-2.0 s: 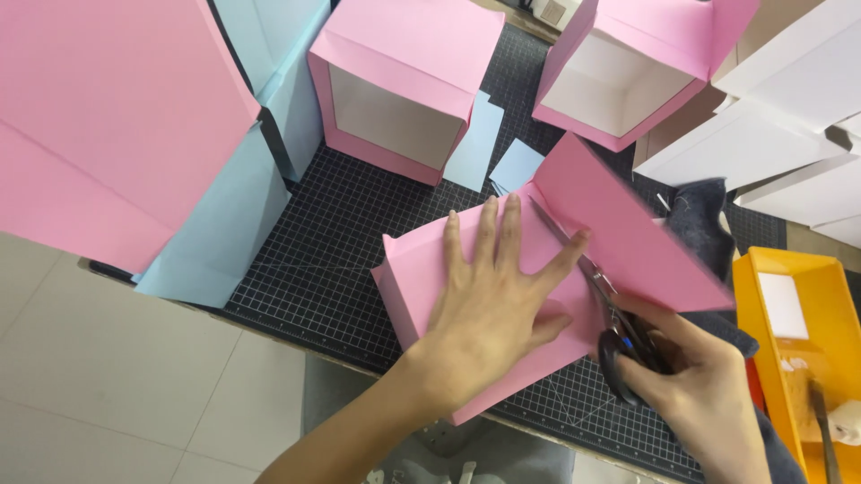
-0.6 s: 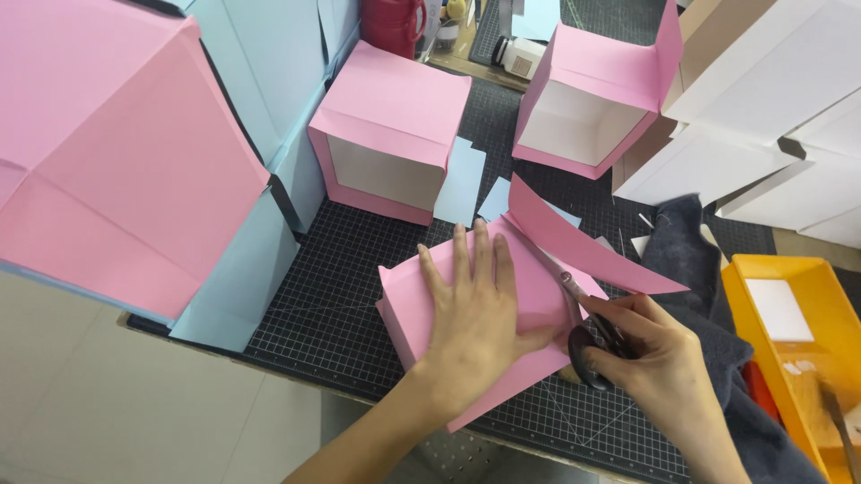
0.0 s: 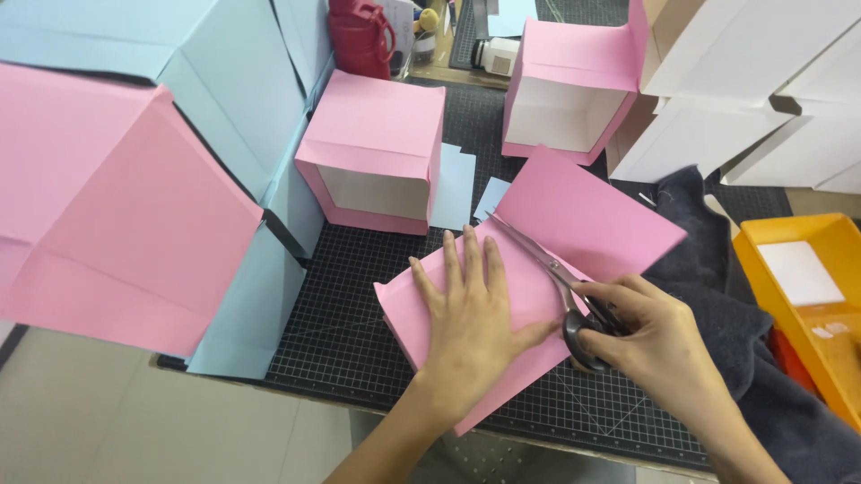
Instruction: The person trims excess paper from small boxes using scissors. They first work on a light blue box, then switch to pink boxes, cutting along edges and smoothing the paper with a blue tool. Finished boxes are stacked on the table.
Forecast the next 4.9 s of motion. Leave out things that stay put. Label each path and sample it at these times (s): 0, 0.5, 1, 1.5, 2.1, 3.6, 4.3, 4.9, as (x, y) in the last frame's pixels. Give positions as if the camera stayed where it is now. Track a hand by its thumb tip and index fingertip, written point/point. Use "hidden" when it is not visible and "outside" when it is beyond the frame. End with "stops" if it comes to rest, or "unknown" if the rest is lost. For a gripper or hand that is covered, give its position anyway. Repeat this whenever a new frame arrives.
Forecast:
pink paper-covered box: (474, 323) (479, 324) (478, 322) (479, 324) (465, 290) (470, 282) (469, 277) (465, 265)
black-handled scissors: (565, 286) (586, 283) (628, 345) (637, 355) (601, 462) (532, 476) (486, 468) outside
pink paper offcut: (589, 218) (579, 320) stops
left hand: (560, 324)/(484, 235) (556, 343)/(490, 239) (500, 389)/(550, 276) (500, 386)/(555, 279) (535, 312)/(498, 215) (524, 288)/(490, 208) (528, 275)/(488, 201) (437, 234)/(405, 179)
right hand: (579, 334)/(573, 289) (594, 323)/(586, 279) (633, 392)/(636, 357) (635, 400)/(645, 363) (620, 451)/(569, 471) (543, 466)/outside (461, 480)/outside outside

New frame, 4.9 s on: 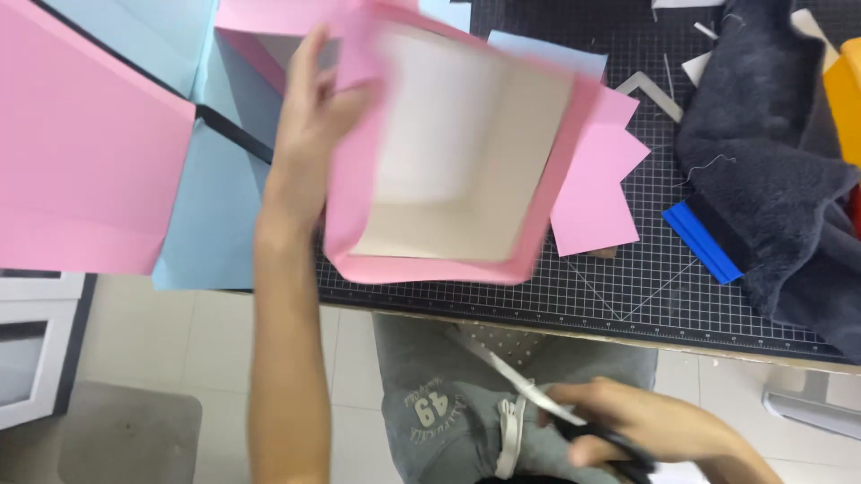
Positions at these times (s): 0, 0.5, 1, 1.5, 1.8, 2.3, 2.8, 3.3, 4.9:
pink paper-covered box: (451, 148) (434, 205) (451, 249) (454, 224) (447, 222) (442, 216) (441, 214) (447, 211) (440, 185)
black-handled scissors: (552, 406) (584, 370) (611, 366) (606, 383) (603, 385) (607, 381) (609, 382) (478, 421) hidden
left hand: (380, 104)/(341, 32) (434, 277)/(416, 274) (589, 393)/(571, 351) (510, 308)/(537, 180) (492, 284)/(527, 159) (482, 284)/(521, 159) (483, 284)/(519, 158) (501, 267)/(519, 141) (441, 140)/(468, 98)
right hand: (564, 459)/(545, 426) (585, 421)/(553, 384) (611, 396)/(585, 363) (600, 412)/(596, 421) (593, 413)/(607, 436) (570, 388)/(595, 405) (571, 401)/(612, 405) (490, 428)/(473, 462) unknown

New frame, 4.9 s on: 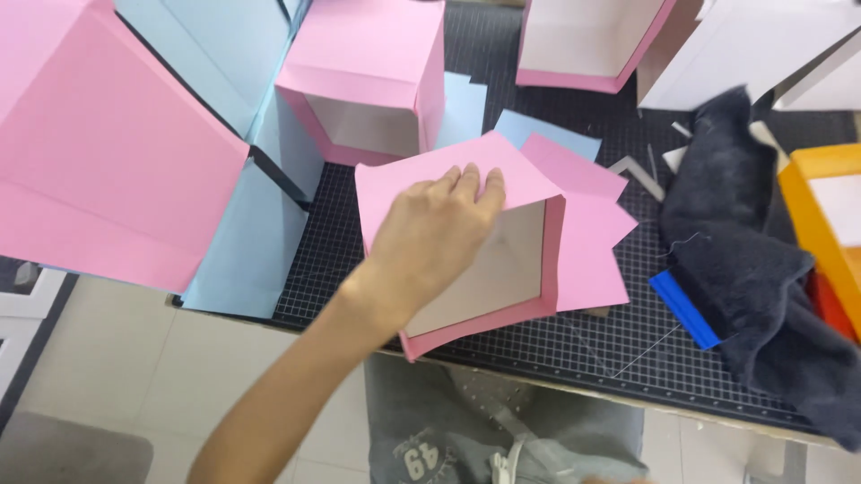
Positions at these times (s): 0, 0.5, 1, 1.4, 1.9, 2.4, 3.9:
pink paper-covered box: (460, 242) (490, 316) (454, 280) (450, 249) (446, 233) (447, 230) (442, 237)
black-handled scissors: hidden hidden (569, 452) (579, 398) (587, 401) (588, 399) (452, 430)
left hand: (464, 205)/(491, 173) (414, 204)/(492, 218) (447, 345)/(533, 289) (469, 302)/(527, 229) (462, 275)/(517, 207) (492, 276)/(519, 207) (438, 269)/(506, 203)

